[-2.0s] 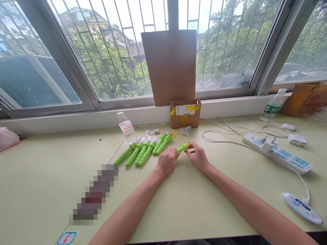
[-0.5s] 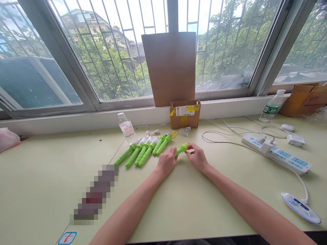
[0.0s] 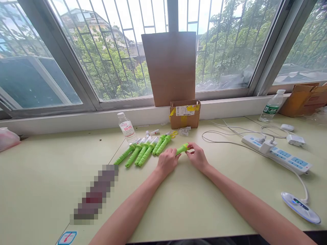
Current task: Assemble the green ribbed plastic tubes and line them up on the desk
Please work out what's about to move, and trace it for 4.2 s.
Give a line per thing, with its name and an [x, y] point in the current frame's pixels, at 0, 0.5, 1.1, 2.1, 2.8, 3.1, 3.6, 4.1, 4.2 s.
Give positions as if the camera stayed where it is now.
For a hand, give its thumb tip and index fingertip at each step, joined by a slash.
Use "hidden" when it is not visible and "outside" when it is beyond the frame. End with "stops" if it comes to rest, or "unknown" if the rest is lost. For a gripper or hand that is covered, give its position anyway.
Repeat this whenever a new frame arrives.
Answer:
right hand: [186, 151]/[187, 148] [186, 151]/[187, 149] [186, 151]/[187, 150] [185, 152]/[187, 151] [187, 147]/[187, 156] [188, 146]/[187, 150] [190, 141]/[189, 144] [183, 136]/[182, 138] [182, 135]/[181, 137]

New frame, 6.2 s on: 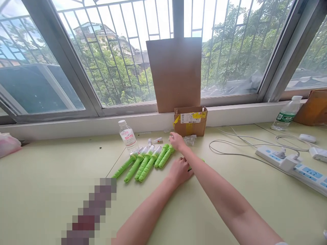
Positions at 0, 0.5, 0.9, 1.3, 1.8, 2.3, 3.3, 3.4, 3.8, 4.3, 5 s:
green ribbed plastic tube with yellow ring: [194, 162] [190, 162] [188, 161] [189, 161] [189, 162] [189, 165] [190, 162] [190, 162] [189, 162] [188, 162] [184, 156]
small white insert with red spot: [171, 135] [198, 146] [198, 152] [198, 155] [202, 155] [201, 158] [202, 158] [201, 159] [201, 160] [200, 159] [194, 149]
right hand: [170, 136]/[170, 134] [201, 144]/[198, 141] [202, 151]/[199, 147] [203, 155]/[200, 151] [204, 153]/[201, 150] [202, 155]/[199, 156] [201, 156]/[198, 156] [201, 156]/[199, 158] [200, 155]/[202, 163] [196, 160]/[195, 158] [202, 145]/[197, 149]

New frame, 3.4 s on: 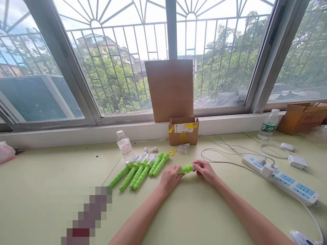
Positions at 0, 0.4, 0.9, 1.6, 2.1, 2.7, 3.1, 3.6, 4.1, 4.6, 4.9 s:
green ribbed plastic tube with yellow ring: [183, 170] [183, 170] [182, 170] [178, 164] [176, 163] [177, 163] [177, 164] [178, 165] [179, 169] stops
small white insert with red spot: [194, 167] [194, 168] [193, 167] [188, 157] [185, 154] [186, 157] [186, 158] [189, 160] hidden hidden hidden
clear plastic cap: hidden hidden hidden hidden hidden [192, 161] [195, 163] [198, 159] [191, 169] [192, 169] [190, 171]
left hand: [183, 174]/[180, 172] [181, 173]/[180, 170] [178, 173]/[180, 171] [176, 168]/[176, 165] [174, 167]/[174, 164] [174, 169]/[174, 163] [174, 169]/[174, 164] [175, 171]/[175, 167] [174, 172]/[177, 169] stops
right hand: [193, 165]/[192, 166] [193, 163]/[195, 172] [189, 169]/[188, 166] [195, 154]/[190, 158] [185, 158]/[181, 151] [197, 166]/[194, 165] [197, 164]/[194, 159] [204, 155]/[200, 158] [187, 172]/[186, 166] [187, 171]/[186, 168] [188, 169]/[188, 174]

